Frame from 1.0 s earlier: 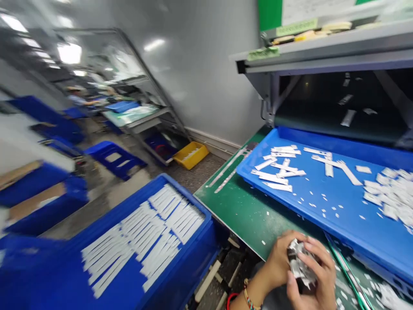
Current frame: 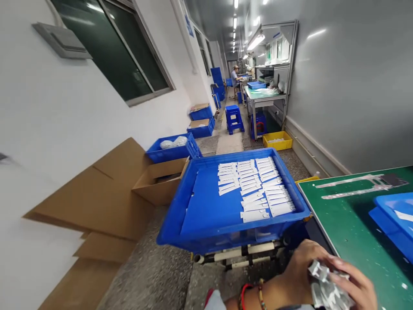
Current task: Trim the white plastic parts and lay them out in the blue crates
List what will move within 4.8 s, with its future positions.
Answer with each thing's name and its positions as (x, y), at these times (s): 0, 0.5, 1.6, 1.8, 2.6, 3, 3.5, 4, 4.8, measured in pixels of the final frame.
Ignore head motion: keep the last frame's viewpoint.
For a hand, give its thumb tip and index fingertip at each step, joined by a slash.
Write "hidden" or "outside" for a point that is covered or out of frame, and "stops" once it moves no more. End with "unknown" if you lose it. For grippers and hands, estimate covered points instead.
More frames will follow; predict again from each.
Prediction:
bunch of white plastic strips: (329, 286) (240, 223) (209, 216) stops
left hand: (341, 295)/(331, 269) (237, 211)/(240, 213) (207, 200)/(203, 206) (204, 194)/(201, 199) (223, 199)/(223, 189) stops
right hand: (334, 303)/(327, 275) (254, 238)/(247, 223) (245, 218)/(242, 219) (247, 220)/(244, 225) (239, 171)/(237, 166) (238, 170)/(234, 167) (241, 165)/(236, 162) (235, 165)/(233, 165) (232, 165)/(235, 164)

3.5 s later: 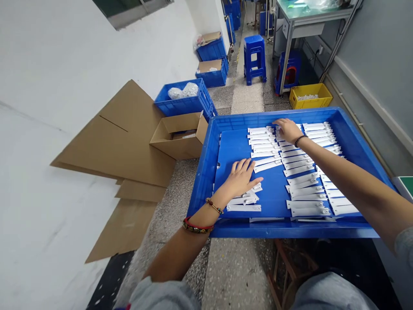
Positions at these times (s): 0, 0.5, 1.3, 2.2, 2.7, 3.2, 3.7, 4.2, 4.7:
bunch of white plastic strips: (246, 199) (246, 199) (246, 199) (246, 199) (246, 199) (246, 199) (246, 199) (240, 195) (234, 194)
left hand: (263, 178)/(256, 162) (263, 179)/(256, 163) (263, 179)/(256, 163) (263, 178)/(256, 162) (263, 178)/(257, 162) (263, 179)/(256, 163) (245, 163)/(244, 164) (242, 187)/(242, 183) (241, 180)/(240, 176)
right hand: (280, 130)/(271, 124) (271, 128)/(267, 129) (266, 129)/(269, 127) (273, 134)/(271, 135) (275, 141)/(273, 141) (275, 152)/(277, 150) (275, 152)/(276, 150) (259, 180)/(256, 176) (267, 181)/(264, 183)

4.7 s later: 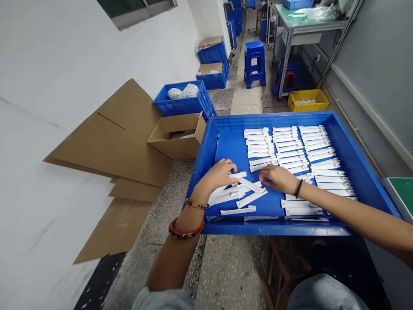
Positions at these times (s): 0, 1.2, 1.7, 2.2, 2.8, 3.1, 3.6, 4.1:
bunch of white plastic strips: (230, 193) (228, 197) (223, 201) (220, 202) (220, 199) (220, 198) (225, 203) (225, 203)
white plastic strip: (238, 210) (238, 210) (238, 210) (238, 210) (238, 214) (251, 208) (257, 204) (253, 206)
white plastic strip: (252, 198) (250, 200) (253, 189) (256, 180) (261, 177) (261, 177) (261, 177) hidden
white plastic strip: (249, 184) (255, 179) (253, 181) (257, 174) (263, 170) (263, 170) (263, 170) hidden
white plastic strip: hidden hidden hidden hidden (227, 175) (231, 173) (249, 187) (253, 190)
left hand: (237, 180)/(236, 176) (239, 184)/(242, 184) (235, 186)/(230, 190) (233, 184)/(230, 188) (227, 178)/(233, 174) (231, 175)/(235, 170) (252, 188)/(252, 181) (251, 193)/(247, 191)
right hand: (262, 182)/(260, 184) (263, 192)/(262, 193) (265, 182)/(262, 181) (267, 177)/(267, 174) (255, 210)/(249, 210) (263, 194)/(257, 197) (269, 191)/(267, 191) (266, 196)/(261, 193)

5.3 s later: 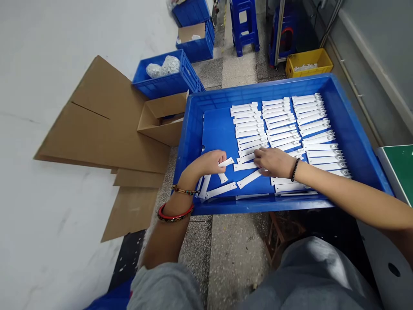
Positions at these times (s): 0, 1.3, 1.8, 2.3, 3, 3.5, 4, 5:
white plastic strip: (225, 163) (225, 159) (226, 159) (226, 159) (231, 157) (248, 182) (250, 188) (248, 171)
white plastic strip: (222, 176) (222, 176) (222, 176) (222, 176) (222, 176) (221, 170) (220, 165) (242, 165)
left hand: (222, 169)/(222, 166) (225, 165)/(224, 161) (226, 164)/(226, 160) (223, 167)/(220, 157) (231, 162)/(232, 158) (223, 161)/(217, 156) (224, 158)/(223, 153) (241, 165)/(240, 160)
right hand: (260, 171)/(259, 167) (260, 171)/(258, 168) (260, 169)/(258, 164) (263, 166)/(258, 158) (254, 165)/(251, 153) (258, 168)/(252, 171) (259, 181)/(256, 182) (253, 170)/(243, 167)

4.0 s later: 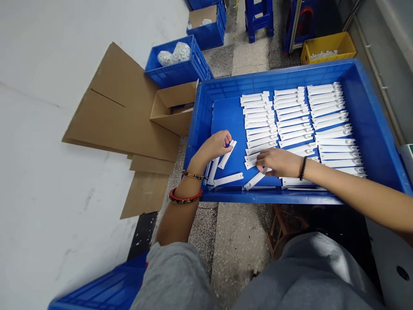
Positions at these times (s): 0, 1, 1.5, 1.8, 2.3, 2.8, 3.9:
white plastic strip: (256, 179) (255, 161) (255, 161) (255, 161) (250, 164) (256, 160) (274, 181)
white plastic strip: (226, 155) (250, 155) (253, 171) (253, 170) (253, 170) (253, 170) (257, 177)
white plastic strip: (228, 179) (228, 179) (228, 179) (227, 178) (223, 175) (230, 181) (227, 163)
left hand: (231, 148)/(231, 144) (248, 155)/(248, 151) (260, 172)/(261, 168) (238, 178)/(228, 172) (226, 170)/(226, 171) (236, 181)/(229, 176) (228, 167)/(227, 165)
right hand: (265, 174)/(262, 174) (260, 161)/(250, 158) (267, 145)/(262, 143) (263, 165)/(262, 164) (266, 167)/(264, 172) (268, 167)/(265, 170) (270, 183)/(269, 179)

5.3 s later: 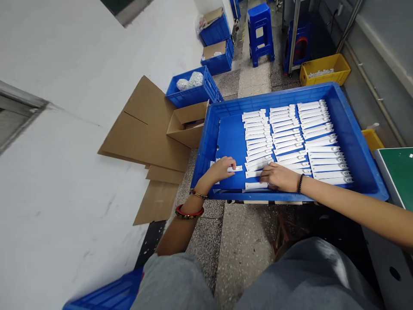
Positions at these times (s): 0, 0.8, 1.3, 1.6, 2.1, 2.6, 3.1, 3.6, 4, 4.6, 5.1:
white plastic strip: (234, 169) (230, 170) (235, 168) (230, 171) (231, 154) (230, 128) (234, 123) (231, 129) (232, 135) (235, 120) (235, 118)
white plastic strip: (216, 173) (216, 173) (226, 166) (227, 165) (230, 151) (229, 125) (233, 121) (231, 126) (232, 130) (234, 118) (234, 116)
left hand: (232, 173)/(233, 171) (218, 171)/(214, 170) (224, 173)/(223, 171) (228, 176)/(220, 172) (232, 158)/(232, 152) (233, 130)/(231, 127) (232, 126)/(233, 121) (228, 127)/(229, 127) (234, 138)/(231, 136) (234, 123)/(233, 121) (237, 121)/(235, 117)
right hand: (267, 186)/(261, 184) (265, 181)/(262, 177) (266, 177)/(263, 176) (266, 176)/(264, 176) (265, 176)/(263, 175) (264, 173)/(262, 173) stops

